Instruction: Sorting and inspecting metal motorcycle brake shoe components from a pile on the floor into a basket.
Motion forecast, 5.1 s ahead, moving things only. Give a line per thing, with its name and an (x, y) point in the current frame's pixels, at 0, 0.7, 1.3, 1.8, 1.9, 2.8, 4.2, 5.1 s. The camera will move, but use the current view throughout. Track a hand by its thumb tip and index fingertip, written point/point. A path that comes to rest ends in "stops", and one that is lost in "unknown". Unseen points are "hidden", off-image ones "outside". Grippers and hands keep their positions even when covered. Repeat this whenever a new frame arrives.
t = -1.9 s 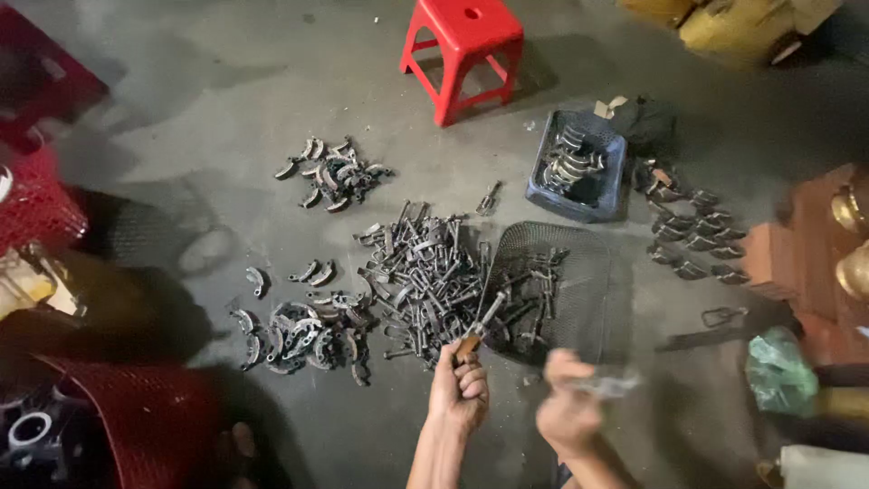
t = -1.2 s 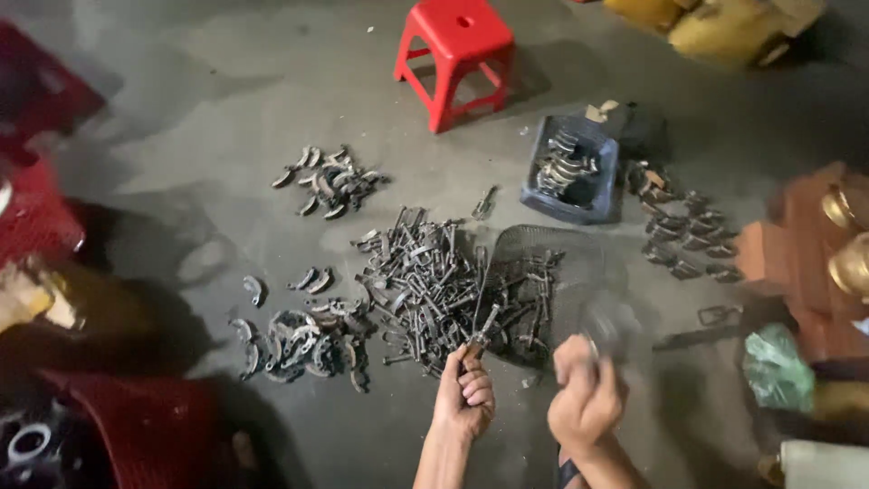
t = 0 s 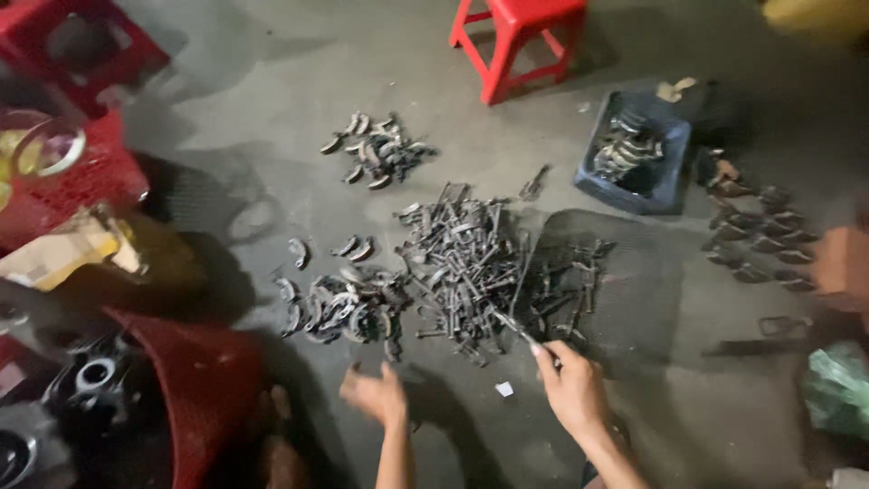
curved metal brake shoe: (388, 308) (303, 224) stops
loop-headed metal hand tool: (520, 330) (541, 335) (607, 327) (571, 325) (568, 323) (556, 333) (555, 334) (605, 351)
curved metal brake shoe: hidden hidden hidden hidden hidden (486, 324) (440, 322) (507, 375)
metal loop clamp with bolt: hidden hidden hidden hidden hidden (510, 300) (481, 288) (555, 347)
left hand: (382, 363)/(348, 369) (446, 325)/(439, 320) (433, 345)/(437, 345) (432, 338)/(438, 337) (435, 338)/(441, 337) (508, 310)/(508, 314) (463, 314)/(476, 286) (525, 377)/(549, 339)
right hand: (538, 349)/(540, 353) (557, 342)/(555, 334) (591, 321)/(599, 323) (560, 344)/(565, 327) (563, 317)/(576, 327) (546, 337)/(545, 332) (549, 342)/(538, 309) (589, 292)/(575, 334)

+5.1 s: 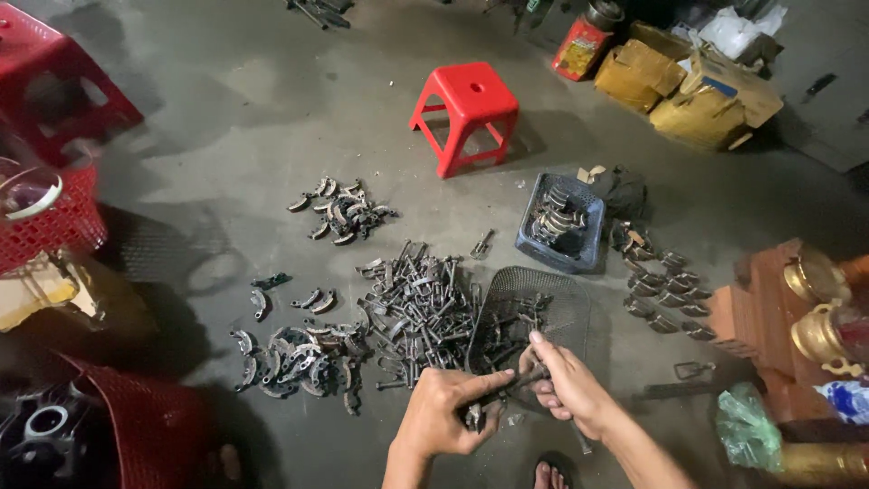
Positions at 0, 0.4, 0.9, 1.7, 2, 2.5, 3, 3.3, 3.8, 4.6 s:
loop-headed metal hand tool: (554, 387) (540, 369) (549, 362) (562, 359) (540, 374) (544, 371) (541, 376) (534, 393) (527, 391) (522, 391)
curved metal brake shoe: (474, 412) (480, 413) (491, 413) (451, 387) (452, 390) (474, 419) (464, 394) (446, 391) (444, 384) (440, 379)
metal loop clamp with bolt: (513, 384) (516, 387) (526, 384) (492, 367) (493, 385) (506, 397) (493, 383) (488, 396) (483, 389) (480, 388)
left hand: (490, 412)/(508, 375) (500, 408)/(516, 375) (526, 416)/(524, 373) (437, 342)/(480, 367) (462, 389)/(472, 369) (507, 425)/(489, 393) (456, 347)/(481, 373) (451, 360)/(469, 363) (441, 350)/(461, 351) (432, 346)/(446, 346)
right hand: (538, 335)/(528, 374) (541, 334)/(534, 371) (556, 330)/(545, 367) (539, 346)/(541, 348) (517, 356)/(525, 383) (523, 350)/(530, 379) (516, 361)/(523, 364) (508, 390)/(508, 416) (499, 397)/(503, 392) (496, 399)/(498, 387)

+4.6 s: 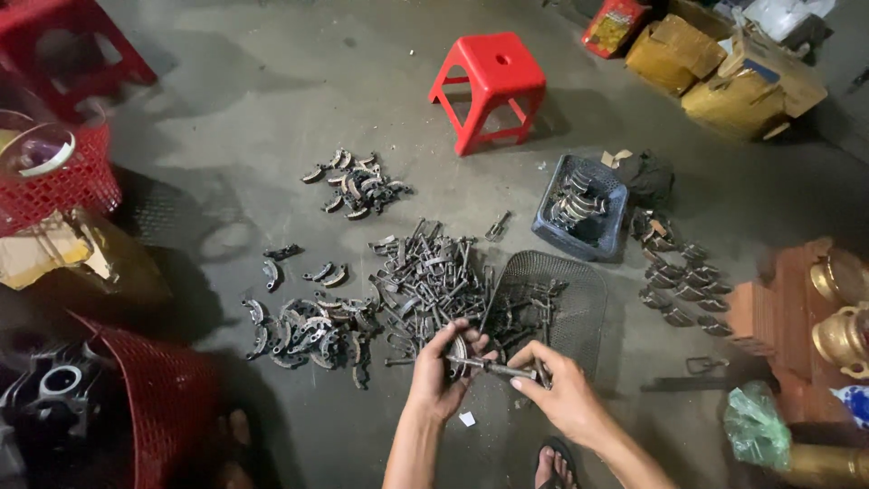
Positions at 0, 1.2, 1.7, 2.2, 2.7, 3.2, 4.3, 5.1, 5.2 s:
loop-headed metal hand tool: (540, 374) (487, 340) (555, 346) hidden hidden hidden hidden hidden hidden
curved metal brake shoe: (456, 357) (425, 347) (349, 337) hidden hidden hidden hidden hidden hidden
brake shoe with bolt clamp: hidden hidden hidden hidden (509, 351) (488, 361) (493, 384) (511, 402) (509, 397)
left hand: (450, 324)/(463, 325) (438, 337)/(430, 332) (366, 339)/(338, 325) (389, 345)/(389, 337) (430, 355)/(434, 354) (481, 356)/(491, 354) (497, 372)/(497, 376) (512, 372)/(518, 412) (508, 365)/(508, 406)
right hand: (513, 380)/(516, 368) (501, 368)/(522, 349) (545, 347)/(554, 351) (519, 368)/(528, 364) (505, 358)/(521, 367) (520, 369)/(530, 373) (544, 338)/(541, 376) (534, 347)/(547, 359) (533, 349)/(550, 366)

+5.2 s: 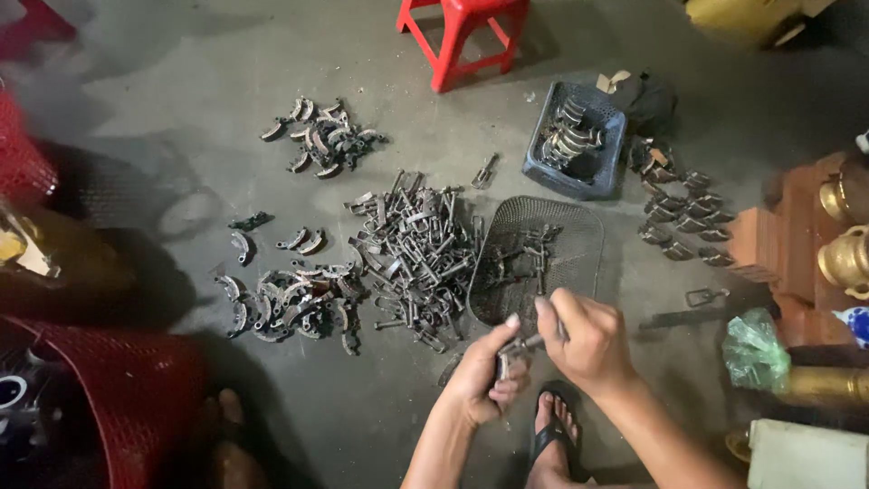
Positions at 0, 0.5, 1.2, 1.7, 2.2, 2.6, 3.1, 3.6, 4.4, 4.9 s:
loop-headed metal hand tool: hidden hidden (575, 348) hidden hidden hidden hidden hidden (512, 323) (520, 318)
brake shoe with bolt clamp: (513, 353) (494, 341) (395, 303) (323, 300) (319, 302) (316, 303) (306, 304) (311, 307) (437, 321) (469, 335)
left hand: (511, 319)/(512, 360) (501, 327)/(492, 336) (401, 287)/(402, 311) (306, 301)/(315, 315) (305, 302)/(314, 313) (299, 303)/(309, 316) (290, 308)/(301, 319) (294, 309)/(302, 321) (444, 310)/(430, 315) (478, 333)/(455, 332)
right hand: (538, 303)/(557, 320) (537, 288)/(545, 324) (524, 297)/(536, 320) (433, 364)/(433, 342) (395, 350)/(404, 353) (369, 341)/(364, 315) (417, 365)/(414, 355) (417, 325)/(417, 321) (511, 274)/(491, 309) (520, 283)/(507, 321)

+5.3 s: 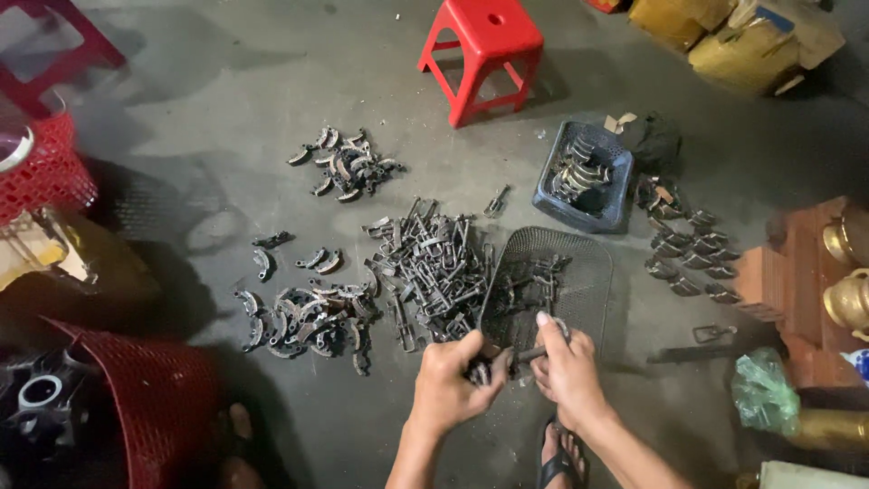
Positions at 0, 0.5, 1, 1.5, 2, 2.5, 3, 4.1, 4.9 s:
loop-headed metal hand tool: (559, 336) (560, 341) (550, 349) (540, 366) (542, 382) hidden hidden hidden hidden
brake shoe with bolt clamp: (494, 365) (473, 359) (466, 360) (469, 366) (477, 378) (475, 382) (485, 367) (502, 342) (504, 333)
left hand: (506, 354)/(484, 362) (441, 319)/(476, 348) (459, 332)/(468, 340) (440, 321)/(478, 355) (468, 368)/(478, 365) (471, 356)/(486, 355) (475, 333)/(492, 339) (498, 352)/(488, 330) (468, 338)/(465, 319)
right hand: (548, 319)/(547, 347) (543, 324)/(539, 351) (524, 353)/(527, 363) (516, 386)/(526, 378) (516, 395)/(521, 407) (503, 405)/(496, 373) (496, 384)/(500, 373) (516, 363)/(531, 351) (527, 353)/(512, 372)

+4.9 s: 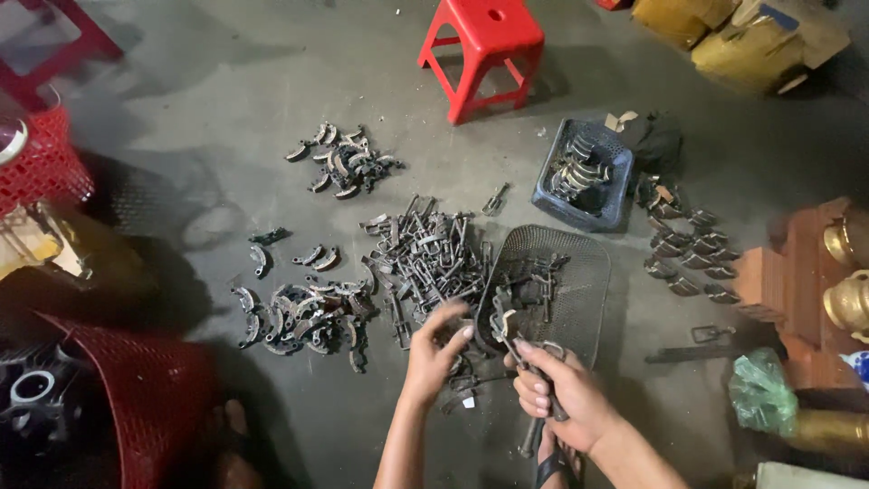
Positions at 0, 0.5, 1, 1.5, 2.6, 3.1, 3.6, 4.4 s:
brake shoe with bolt clamp: (505, 326) (485, 354) (458, 373) (450, 385) (469, 362) (467, 373) (464, 373) (473, 373)
left hand: (469, 331)/(466, 311) (453, 304)/(493, 322) (419, 313)/(445, 317) (410, 325)/(441, 309) (432, 310)/(478, 331) (437, 315)/(479, 357) (415, 325)/(471, 350) (446, 314)/(475, 343)
right hand: (528, 346)/(513, 364) (500, 375)/(507, 352) (488, 387)/(481, 406) (482, 427)/(473, 429) (482, 395)/(486, 376) (483, 421)/(486, 398) (481, 426)/(481, 396) (483, 422)/(488, 394)

